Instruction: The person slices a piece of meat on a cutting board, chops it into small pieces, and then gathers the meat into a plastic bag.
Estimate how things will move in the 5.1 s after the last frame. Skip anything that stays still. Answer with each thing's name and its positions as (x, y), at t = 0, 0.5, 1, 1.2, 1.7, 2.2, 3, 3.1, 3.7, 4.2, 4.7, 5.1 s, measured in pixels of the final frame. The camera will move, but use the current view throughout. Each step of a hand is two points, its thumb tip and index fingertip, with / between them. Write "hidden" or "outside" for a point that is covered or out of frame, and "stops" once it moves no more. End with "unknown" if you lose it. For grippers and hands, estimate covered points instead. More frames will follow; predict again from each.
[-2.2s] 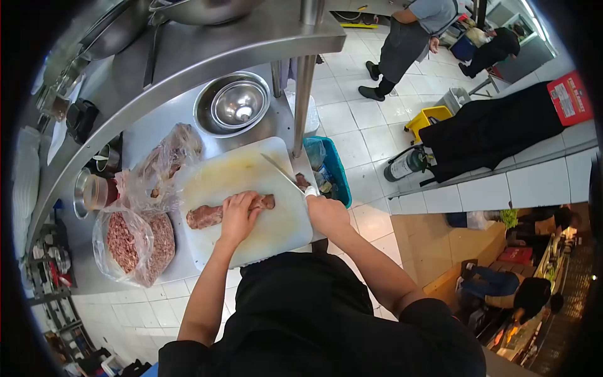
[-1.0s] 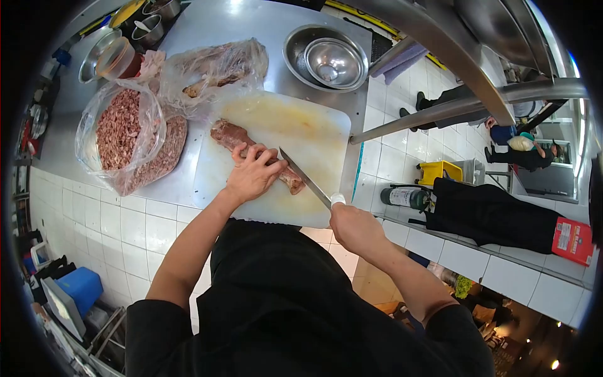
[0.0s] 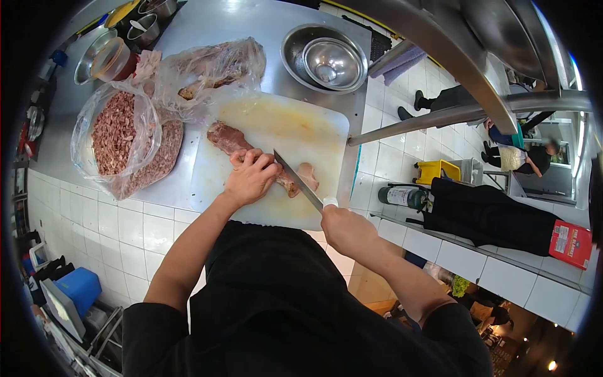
cleaver with white-wrapped handle: (302, 185) (300, 184) (294, 180) (290, 183) (281, 160) (282, 163) (277, 167) (273, 160) (280, 169) (273, 161) (266, 159) (261, 155)
piece of pink-brown meat: (252, 158) (251, 159) (250, 157) (249, 156) (249, 156) (249, 155) (244, 160) (240, 155) (245, 162) (239, 158) stops
left hand: (274, 175)/(277, 171) (271, 175)/(275, 169) (257, 163)/(262, 157) (257, 164)/(261, 160) (259, 165)/(263, 161) (259, 165)/(264, 159) (251, 165)/(253, 156) (249, 161)/(251, 153) (251, 164)/(255, 156) stops
right hand: (328, 221)/(332, 221) (323, 220)/(326, 218) (319, 215)/(323, 215) (314, 222)/(317, 221) (302, 195)/(305, 195) (298, 190)/(306, 193) (299, 204)/(301, 201) (294, 192)/(296, 189) (302, 196)/(308, 192) (295, 193)/(298, 193) (286, 193)/(289, 194) (278, 186)/(284, 188)

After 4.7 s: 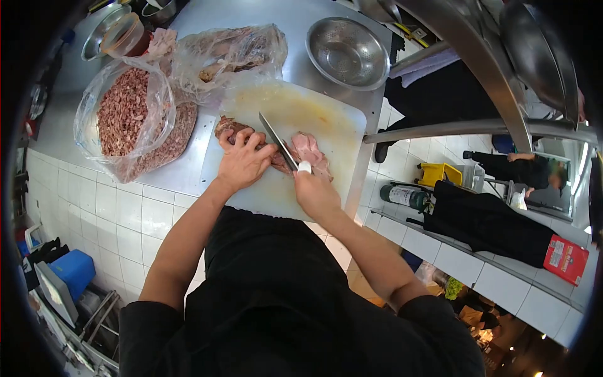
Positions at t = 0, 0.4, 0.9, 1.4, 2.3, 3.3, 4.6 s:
cleaver with white-wrapped handle: (284, 150) (280, 145) (287, 156) (296, 150) (297, 178) (292, 171) (276, 157)
piece of pink-brown meat: (254, 147) (254, 147) (254, 148) (256, 153) (264, 159) (258, 155) (255, 157)
left hand: (267, 160)/(272, 151) (266, 158)/(270, 150) (268, 157)/(268, 150) (259, 143)/(258, 136) (268, 163)/(273, 158) (264, 164)/(270, 157) (259, 163)/(266, 155)
right hand: (302, 185)/(304, 186) (295, 178)/(300, 180) (296, 182)/(305, 187) (309, 175)/(318, 179) (310, 206)/(314, 207) (308, 200)/(313, 206) (288, 185)/(297, 191)

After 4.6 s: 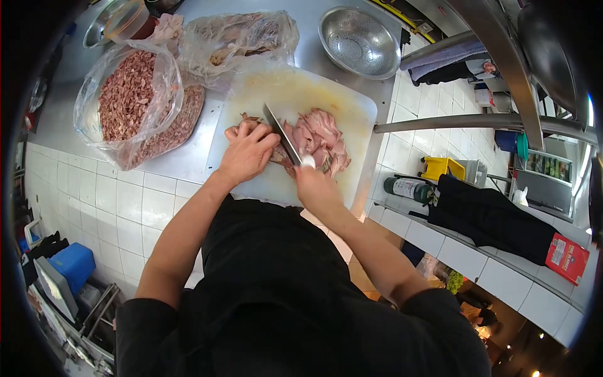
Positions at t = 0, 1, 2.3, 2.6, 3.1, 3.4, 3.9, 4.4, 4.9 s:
cleaver with white-wrapped handle: (287, 143) (293, 150) (279, 134) (286, 153) (273, 131) (278, 143) (288, 145) (283, 141) (280, 132)
right hand: (299, 172)/(308, 178) (307, 180)/(318, 188) (289, 165)/(299, 172) (298, 185)/(311, 188) (285, 159)/(296, 167) (291, 176)/(302, 181) (304, 174)/(316, 178) (301, 167)/(312, 174) (294, 158)/(306, 166)

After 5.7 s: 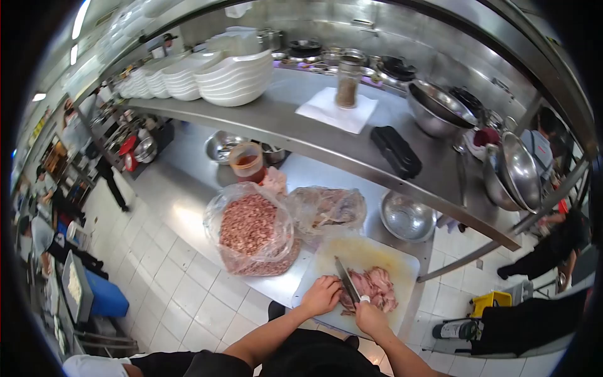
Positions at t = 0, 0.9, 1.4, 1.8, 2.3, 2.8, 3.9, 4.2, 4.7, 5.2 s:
cleaver with white-wrapped handle: (350, 285) (349, 283) (349, 283) (352, 287) (355, 295) (354, 293) (348, 283) (342, 281) stops
right hand: (357, 305)/(363, 310) (357, 305)/(365, 308) (357, 304)/(365, 309) (361, 308)/(368, 313) (367, 323)/(369, 324) (366, 314)/(370, 317) (358, 303)/(362, 305) (351, 307)/(356, 310) (347, 304)/(354, 308) (347, 301)/(354, 303)

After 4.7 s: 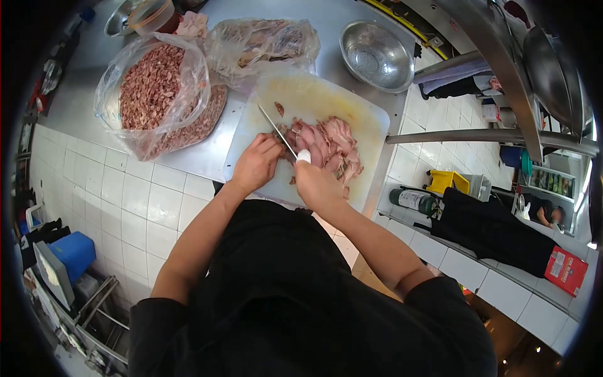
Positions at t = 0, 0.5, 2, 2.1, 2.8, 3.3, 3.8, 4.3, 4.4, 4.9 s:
cleaver with white-wrapped handle: (282, 136) (282, 136) (381, 145) (380, 150) (361, 222) (385, 178) (372, 203) (380, 191) (380, 193) (381, 198)
piece of pink-brown meat: (285, 151) (284, 150) (331, 149) (338, 152) (347, 158) (330, 148) (330, 150) (328, 152) (333, 158) (329, 167)
left hand: (275, 159)/(284, 152) (276, 156)/(283, 150) (333, 162)/(343, 133) (331, 164)/(346, 136) (356, 213)/(363, 196) (345, 158)/(344, 139) (354, 175)/(360, 142) (351, 167)/(355, 149) (355, 171)/(362, 146) (345, 182)/(360, 157)
right hand: (298, 171)/(307, 175) (296, 167)/(307, 169) (382, 172)/(387, 179) (381, 177)/(383, 184) (368, 237)/(361, 244) (389, 197)/(385, 205) (369, 223)/(365, 232) (366, 228)/(361, 231) (364, 227)/(359, 228) (364, 225)/(362, 224)

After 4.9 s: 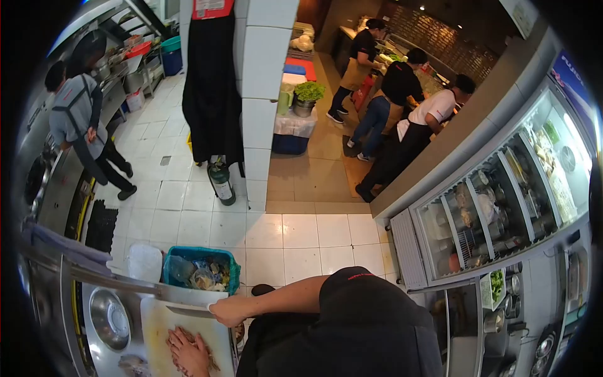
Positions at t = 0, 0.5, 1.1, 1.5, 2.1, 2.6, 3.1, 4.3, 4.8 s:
cleaver with white-wrapped handle: (193, 310) (184, 313) (171, 329) (160, 338) (159, 339) (162, 338) (161, 341) (169, 347) (167, 345)
piece of pink-brown meat: (192, 353) (185, 358) (185, 359) (188, 359) (187, 361) (187, 363) stops
left hand: (197, 337)/(176, 329) (210, 355)/(175, 349) (178, 348)/(172, 343) (184, 347)/(179, 342) (182, 346)/(176, 343) (181, 348)/(176, 344) (180, 351)/(177, 347) (183, 353)/(179, 352) (182, 353)/(178, 352)
right hand: (219, 316)/(222, 313) (202, 316)/(212, 310) (191, 322)/(192, 318) (182, 332)/(182, 328) (178, 335)/(179, 331) (181, 337)/(184, 330) (178, 339)/(179, 333) (191, 349)/(187, 341) (183, 343)/(185, 337)

